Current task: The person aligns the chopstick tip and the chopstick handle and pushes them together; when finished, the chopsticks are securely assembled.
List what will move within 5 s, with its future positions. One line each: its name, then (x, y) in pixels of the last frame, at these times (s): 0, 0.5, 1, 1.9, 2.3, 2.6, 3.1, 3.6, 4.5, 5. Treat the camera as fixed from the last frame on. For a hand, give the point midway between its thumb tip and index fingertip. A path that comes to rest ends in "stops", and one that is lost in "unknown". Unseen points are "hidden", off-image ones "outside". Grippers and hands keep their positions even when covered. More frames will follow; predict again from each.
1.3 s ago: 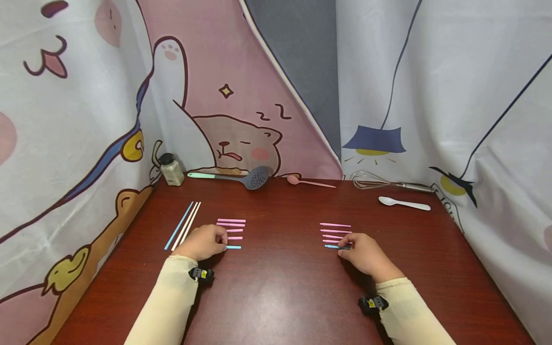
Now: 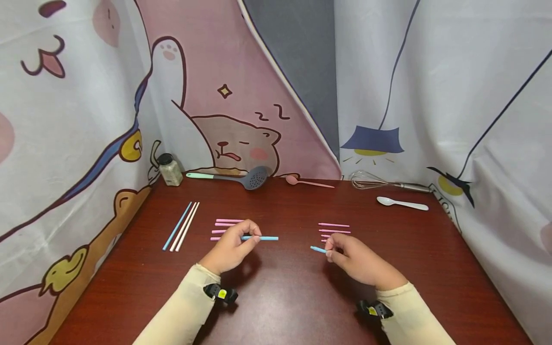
blue chopstick handle: (260, 238) (274, 248) (276, 250) (278, 255) (280, 258) (281, 259) (279, 258) (243, 226) (168, 217) (168, 225)
blue chopstick tip: (326, 251) (319, 252) (316, 254) (316, 256) (316, 258) (316, 259) (315, 257) (277, 214) (180, 206) (178, 211)
left hand: (266, 239) (280, 250) (282, 253) (285, 257) (286, 262) (287, 263) (284, 262) (249, 228) (170, 220) (169, 231)
right hand: (334, 254) (325, 257) (322, 257) (318, 260) (316, 262) (316, 262) (316, 260) (331, 240) (342, 233) (342, 234)

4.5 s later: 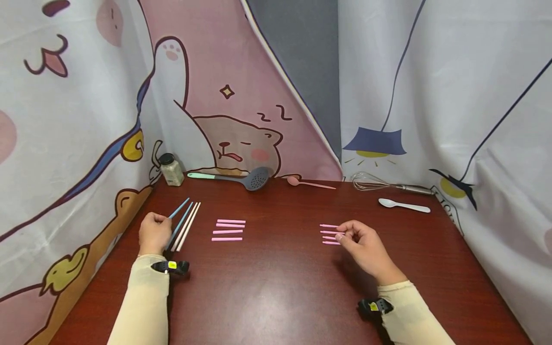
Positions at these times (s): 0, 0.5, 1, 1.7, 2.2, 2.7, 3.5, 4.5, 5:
blue chopstick handle: (169, 218) (169, 225) (169, 229) (168, 235) stops
pink chopstick handle: (227, 240) (227, 240) (227, 240) (232, 239) (228, 245) (240, 238) (267, 245) (280, 257) (282, 261)
pink chopstick tip: (336, 243) (336, 243) (336, 243) (340, 245) (340, 256) (338, 256) (324, 244) (322, 252) (321, 256)
left hand: (171, 221) (170, 231) (192, 222) (238, 240) (232, 246) (245, 241) (276, 247) (286, 261) (288, 266)
right hand: (344, 235) (344, 236) (344, 239) (343, 250) (347, 260) (345, 259) (327, 252) (318, 262) (317, 266)

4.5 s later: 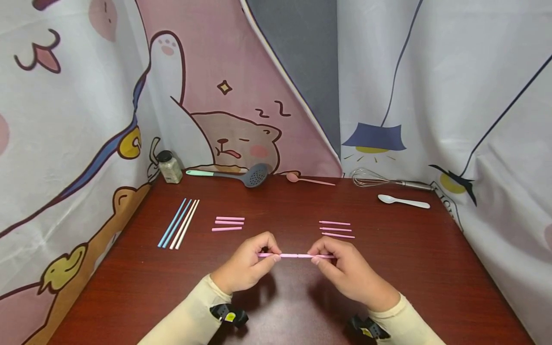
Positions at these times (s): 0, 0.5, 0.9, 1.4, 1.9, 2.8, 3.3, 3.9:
pink chopstick handle: (279, 255) (280, 259) (281, 260) (281, 258) (259, 237) (167, 211) (159, 220) (161, 226)
pink chopstick tip: (317, 256) (317, 260) (316, 260) (317, 258) (297, 234) (186, 196) (175, 206) (172, 208)
left hand: (285, 259) (287, 264) (287, 265) (289, 262) (267, 241) (172, 211) (161, 225) (163, 232)
right hand: (317, 260) (316, 264) (316, 263) (316, 262) (324, 243) (339, 231) (336, 233) (342, 232)

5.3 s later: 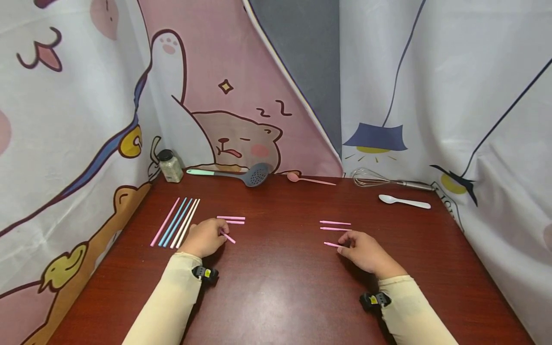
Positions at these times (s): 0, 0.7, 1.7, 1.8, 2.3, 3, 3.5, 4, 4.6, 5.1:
pink chopstick handle: (225, 235) (241, 235) (274, 251) (275, 252) (277, 254) (278, 257) (280, 258) (260, 239) (160, 202) (155, 219)
pink chopstick tip: (339, 246) (337, 247) (314, 252) (315, 252) (316, 255) (315, 257) (316, 257) (300, 237) (178, 184) (170, 204)
left hand: (232, 238) (248, 237) (283, 253) (284, 255) (285, 257) (285, 262) (285, 262) (266, 244) (162, 205) (154, 223)
right hand: (345, 248) (346, 250) (320, 256) (320, 256) (318, 258) (317, 260) (317, 261) (327, 246) (336, 239) (337, 238)

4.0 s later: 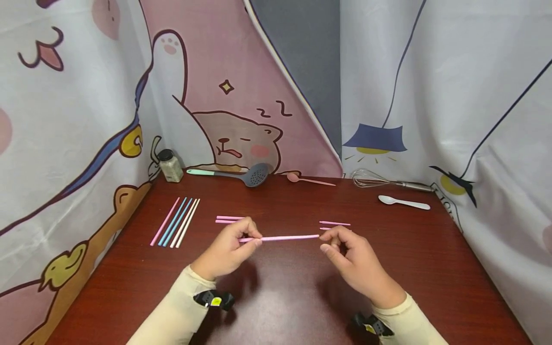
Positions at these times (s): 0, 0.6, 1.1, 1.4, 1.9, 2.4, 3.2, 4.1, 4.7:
pink chopstick handle: (260, 239) (160, 202) (155, 219) (155, 223) (158, 225) (152, 232) stops
pink chopstick tip: (300, 237) (178, 183) (170, 204) (170, 206) stops
pink chopstick handle: (228, 221) (228, 221) (228, 221) (228, 221) (228, 221) (228, 221) (232, 227) (263, 223) (278, 232)
pink chopstick tip: (327, 228) (327, 228) (327, 228) (327, 228) (327, 228) (334, 230) (337, 235) (327, 232) (324, 238)
left hand: (266, 243) (162, 204) (154, 223) (155, 230) (157, 232) (215, 218) (235, 226) (267, 223) (283, 232)
right hand: (327, 246) (335, 239) (337, 238) (340, 233) (350, 221) (342, 227) (342, 234) (325, 228) (315, 236)

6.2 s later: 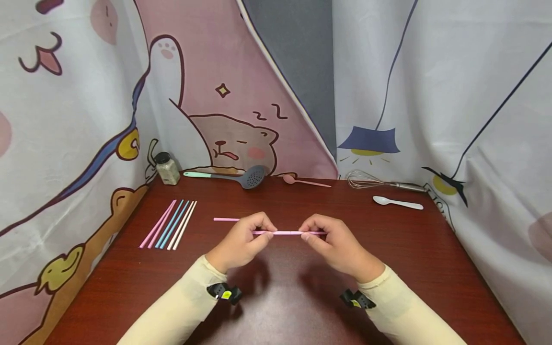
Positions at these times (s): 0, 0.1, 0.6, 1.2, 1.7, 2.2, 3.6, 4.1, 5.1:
pink chopstick handle: (272, 233) (272, 233) (273, 234) (254, 227) (196, 207) (188, 219) hidden hidden (188, 235)
pink chopstick tip: (307, 233) (307, 233) (307, 233) (292, 221) (221, 190) (203, 207) stops
pink chopstick handle: (228, 219) (228, 219) (228, 219) (228, 219) (228, 219) (228, 219) (231, 217) (231, 224) (275, 228)
left hand: (280, 236) (280, 236) (281, 238) (260, 229) (202, 209) (188, 224) (230, 218) (228, 225) (271, 231)
right hand: (307, 237) (307, 237) (306, 238) (313, 224) (329, 214) (337, 213) (336, 220) (340, 228) (325, 230)

